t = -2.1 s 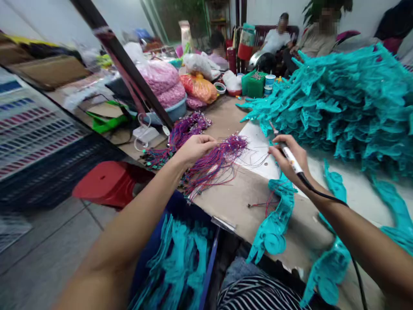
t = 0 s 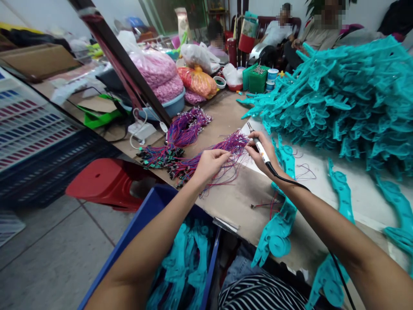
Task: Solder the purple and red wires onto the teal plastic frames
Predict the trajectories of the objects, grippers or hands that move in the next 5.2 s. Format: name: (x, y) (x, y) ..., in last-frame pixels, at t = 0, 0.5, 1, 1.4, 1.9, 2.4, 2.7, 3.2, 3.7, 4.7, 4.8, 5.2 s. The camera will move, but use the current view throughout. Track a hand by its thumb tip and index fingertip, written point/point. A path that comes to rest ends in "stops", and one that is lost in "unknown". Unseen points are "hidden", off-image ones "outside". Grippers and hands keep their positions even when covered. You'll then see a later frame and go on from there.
white soldering iron: (261, 151) (261, 151) (270, 144) (286, 139) hidden hidden hidden outside (409, 218) (375, 288) (383, 288) outside
teal plastic frame: (345, 208) (345, 208) (345, 208) (345, 208) (345, 208) (345, 208) (345, 208) (345, 208) (345, 208) (366, 240) (370, 242) (379, 242)
purple and red wire set: (237, 152) (238, 151) (240, 138) (237, 124) (321, 128) hidden hidden outside (378, 222) (364, 219) (366, 219) (370, 216)
left hand: (233, 153)/(232, 158) (239, 154)/(236, 157) (221, 141)/(223, 147) (200, 104)/(201, 116) (220, 122)/(213, 115) unknown
right hand: (247, 147)/(247, 137) (245, 147)/(246, 138) (261, 139)/(260, 132) (264, 133)/(267, 123) (371, 96)/outside unknown

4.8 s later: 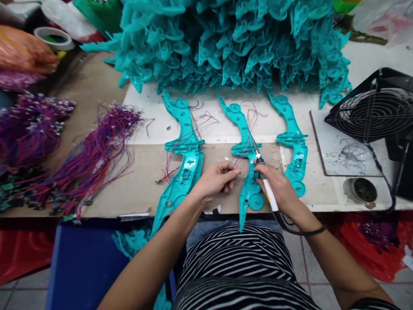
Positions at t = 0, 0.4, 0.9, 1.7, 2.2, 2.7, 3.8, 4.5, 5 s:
white soldering iron: (267, 187) (320, 224) (309, 228) (304, 226) (310, 228) (275, 175) (296, 189) (314, 214) (319, 211)
purple and red wire set: (248, 140) (253, 136) (254, 138) (255, 138) (255, 138) (254, 136) (256, 134) stops
left hand: (244, 170)/(238, 175) (253, 176)/(252, 179) (251, 178)/(249, 182) (250, 177)/(249, 180) (250, 178)/(249, 180) (251, 178)/(249, 181) (255, 167)/(256, 170) stops
right hand: (256, 179)/(250, 171) (286, 202)/(281, 192) (282, 203)/(274, 197) (279, 205)/(273, 200) (283, 206)/(278, 196) (261, 164)/(254, 157) (274, 177)/(270, 160) (284, 191)/(278, 186) (292, 189)/(287, 183)

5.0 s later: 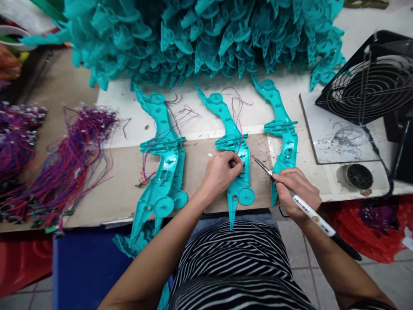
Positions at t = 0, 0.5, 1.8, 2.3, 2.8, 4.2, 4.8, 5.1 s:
white soldering iron: (305, 207) (305, 180) hidden hidden (261, 164) (362, 73) (298, 213) (294, 182)
teal plastic frame: (237, 146) (238, 146) (163, 148) stops
teal plastic frame: (285, 133) (285, 133) (285, 133) (285, 133) (285, 133) (285, 133) (285, 133) (263, 141)
purple and red wire set: hidden hidden (34, 198) outside hidden (245, 112) (244, 126) (247, 136)
left hand: (240, 164)/(240, 166) (243, 164)/(236, 153) (24, 212)/(38, 199) outside unknown
right hand: (277, 183)/(269, 177) (286, 163)/(286, 149) unknown

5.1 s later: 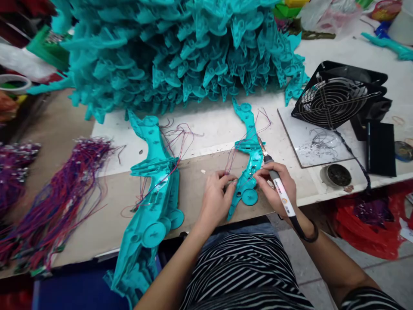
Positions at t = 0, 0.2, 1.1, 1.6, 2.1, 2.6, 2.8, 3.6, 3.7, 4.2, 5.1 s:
white soldering iron: (279, 187) (271, 182) (295, 192) (303, 213) (302, 217) (297, 216) (298, 217) (374, 199) (371, 193) (371, 185) (331, 207)
purple and red wire set: (235, 150) (234, 145) (246, 137) (246, 139) (245, 138) (246, 139) (246, 138) (245, 138) (246, 138) (244, 138) (235, 134)
left hand: (233, 180)/(237, 179) (233, 177)/(237, 176) (245, 171)/(246, 174) (247, 175)/(245, 178) (246, 175)/(245, 179) (246, 175)/(245, 178) (246, 175)/(245, 179) (249, 174)/(244, 178) (250, 174)/(244, 178) (239, 168)/(237, 165) (249, 165)/(248, 167)
right hand: (257, 178)/(263, 168) (251, 174)/(255, 164) (278, 182)/(271, 166) (275, 193)/(267, 191) (273, 196)/(264, 193) (271, 196)/(264, 195) (271, 197)/(264, 196) (345, 172)/(337, 166) (344, 168)/(336, 164) (345, 161)/(336, 159) (300, 182)/(292, 179)

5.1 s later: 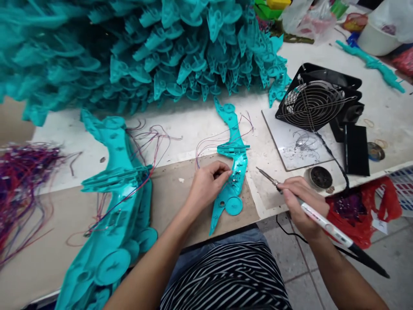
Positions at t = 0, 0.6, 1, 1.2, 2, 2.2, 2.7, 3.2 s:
white soldering iron: (316, 217) (294, 220) (296, 222) (299, 222) (309, 217) (312, 215) stops
purple and red wire set: (216, 138) (217, 142) (218, 142) (218, 142) (219, 141) (221, 139) (224, 143) (231, 144)
left hand: (232, 172)/(231, 174) (234, 173)/(234, 175) (234, 172)/(235, 175) (234, 172)/(234, 176) (233, 174)/(235, 176) (221, 163)/(212, 153) (229, 165)/(214, 161) (243, 182)/(224, 167)
right hand: (285, 190)/(277, 187) (263, 194)/(255, 194) (264, 194)/(256, 193) (268, 193)/(259, 192) (280, 191)/(273, 185) (291, 193)/(284, 180) (294, 192)/(283, 182) (296, 192)/(286, 182)

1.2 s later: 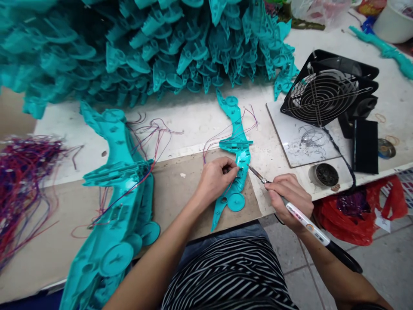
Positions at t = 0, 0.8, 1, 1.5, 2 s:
white soldering iron: (303, 220) (314, 216) (318, 213) stops
purple and red wire set: (219, 136) (221, 135) (223, 134) (226, 138) (233, 139)
left hand: (236, 168)/(237, 171) (235, 170)/(237, 172) (222, 158)/(214, 148) (231, 160)/(216, 156) (246, 178)/(226, 163)
right hand: (271, 190)/(262, 189) (284, 188)/(277, 182) (295, 190)/(288, 177) (299, 190)/(287, 179) (301, 190)/(290, 179)

